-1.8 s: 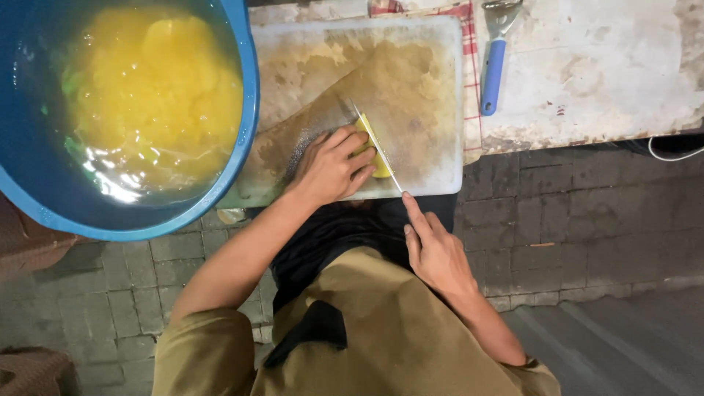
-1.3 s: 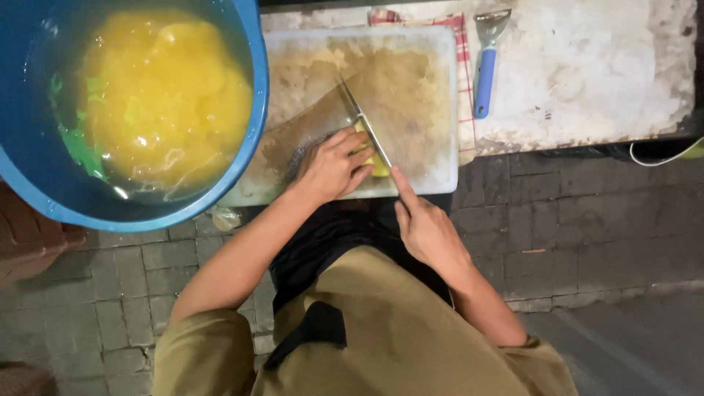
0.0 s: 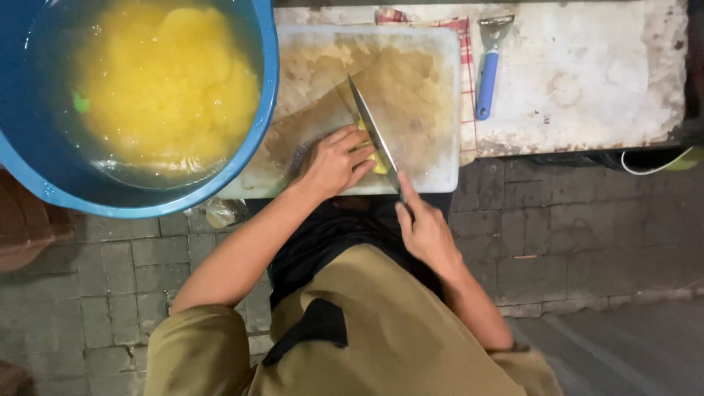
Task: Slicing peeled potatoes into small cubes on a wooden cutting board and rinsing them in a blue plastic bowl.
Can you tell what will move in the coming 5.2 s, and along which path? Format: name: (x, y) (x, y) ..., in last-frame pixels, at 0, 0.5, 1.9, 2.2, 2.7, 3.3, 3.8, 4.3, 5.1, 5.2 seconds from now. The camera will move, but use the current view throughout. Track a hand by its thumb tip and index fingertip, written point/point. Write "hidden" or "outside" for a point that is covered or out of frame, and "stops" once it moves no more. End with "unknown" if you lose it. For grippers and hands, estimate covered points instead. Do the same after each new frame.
kitchen knife with dark handle: (381, 146) (382, 150) (354, 117) (371, 147) (361, 146) (394, 128) (438, 144) (430, 149) (418, 152) (417, 153)
left hand: (376, 161)/(374, 153) (374, 161)/(373, 154) (367, 155)/(365, 156) (367, 160)/(365, 158) (361, 157)/(362, 158) (366, 161)/(364, 139) (379, 137)/(379, 139) (368, 158)/(392, 137) (391, 171)/(387, 146) (394, 168)/(387, 144)
right hand: (401, 210)/(401, 175) (408, 214)/(404, 175) (380, 186)/(372, 150) (395, 207)/(391, 169) (393, 206)/(387, 167) (408, 199)/(415, 161) (437, 208)/(453, 175) (429, 209)/(444, 175) (421, 213)/(432, 174) (419, 213)/(430, 174)

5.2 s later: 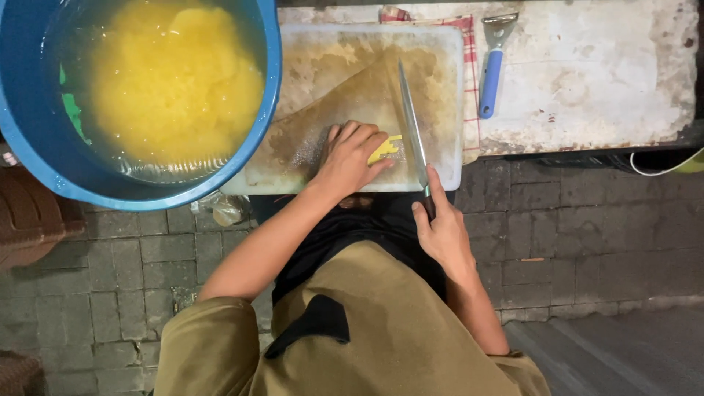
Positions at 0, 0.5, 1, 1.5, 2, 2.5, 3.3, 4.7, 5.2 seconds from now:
kitchen knife with dark handle: (416, 147) (412, 150) (393, 148) (385, 151) (384, 133) (378, 123) (379, 129) (371, 138) (367, 131)
left hand: (393, 162)/(386, 138) (364, 171)/(365, 134) (381, 167)/(375, 142) (379, 163)/(376, 154) (379, 162)/(378, 158) (380, 165)/(378, 159) (374, 166)/(375, 155) (369, 167)/(370, 159) (362, 168)/(366, 157)
right hand: (417, 208)/(429, 169) (413, 211)/(424, 172) (395, 208)/(405, 170) (394, 211)/(397, 172) (404, 186)/(399, 143) (393, 182)/(391, 139) (395, 186)/(394, 140) (388, 200)/(388, 153) (385, 189)/(384, 141)

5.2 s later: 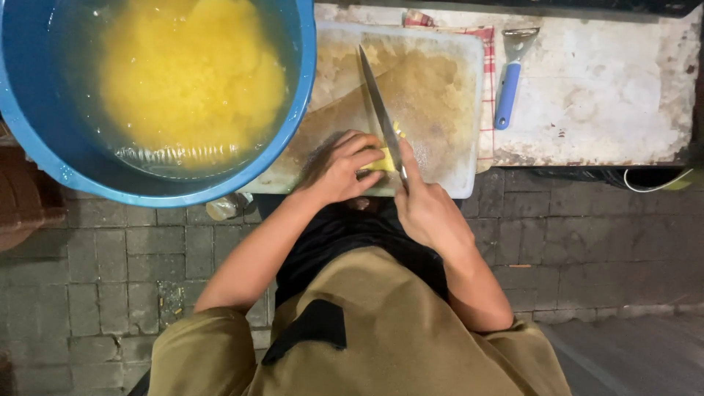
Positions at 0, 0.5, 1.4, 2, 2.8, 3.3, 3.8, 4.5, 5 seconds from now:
kitchen knife with dark handle: (388, 132) (379, 125) (386, 145) (380, 139) (374, 139) (373, 136) (368, 126) (368, 132) (363, 129)
left hand: (379, 169)/(384, 158) (379, 168)/(381, 163) (375, 170)/(379, 159) (370, 169)/(371, 159) (370, 165)/(371, 158) (367, 165)/(372, 158) (364, 169)/(366, 155) stops
right hand: (404, 192)/(404, 143) (395, 186)/(396, 140) (402, 210)/(402, 160) (397, 199)/(396, 151) (390, 205)/(392, 159) (392, 198)/(391, 150) (386, 185)/(384, 136) (388, 192)/(384, 145) (384, 184)/(380, 137)

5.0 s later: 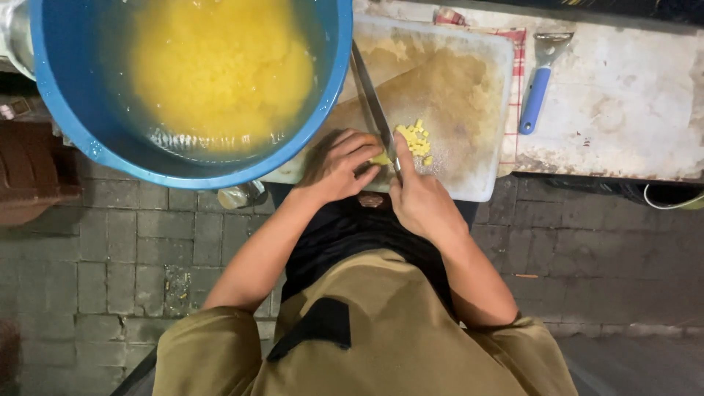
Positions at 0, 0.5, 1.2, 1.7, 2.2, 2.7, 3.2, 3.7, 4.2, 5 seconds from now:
kitchen knife with dark handle: (383, 126) (373, 128) (371, 123) (373, 134) (373, 137) (373, 137) (384, 140) (395, 148) (395, 119) (444, 170)
left hand: (377, 164)/(381, 155) (371, 164)/(378, 157) (373, 163)/(375, 154) (368, 160)/(373, 158) (369, 158)/(372, 158) (369, 157)/(372, 158) (374, 148)/(378, 147) (439, 183)/(454, 174) (359, 67)/(374, 52) (405, 166)/(376, 113)
right hand: (400, 184)/(399, 137) (390, 185)/(391, 143) (390, 179)/(390, 133) (386, 192)/(388, 147) (387, 193)/(391, 151) (387, 194)/(390, 146) (396, 188)/(403, 144) (436, 216)/(467, 188) (460, 183)/(526, 148) (455, 219)/(459, 192)

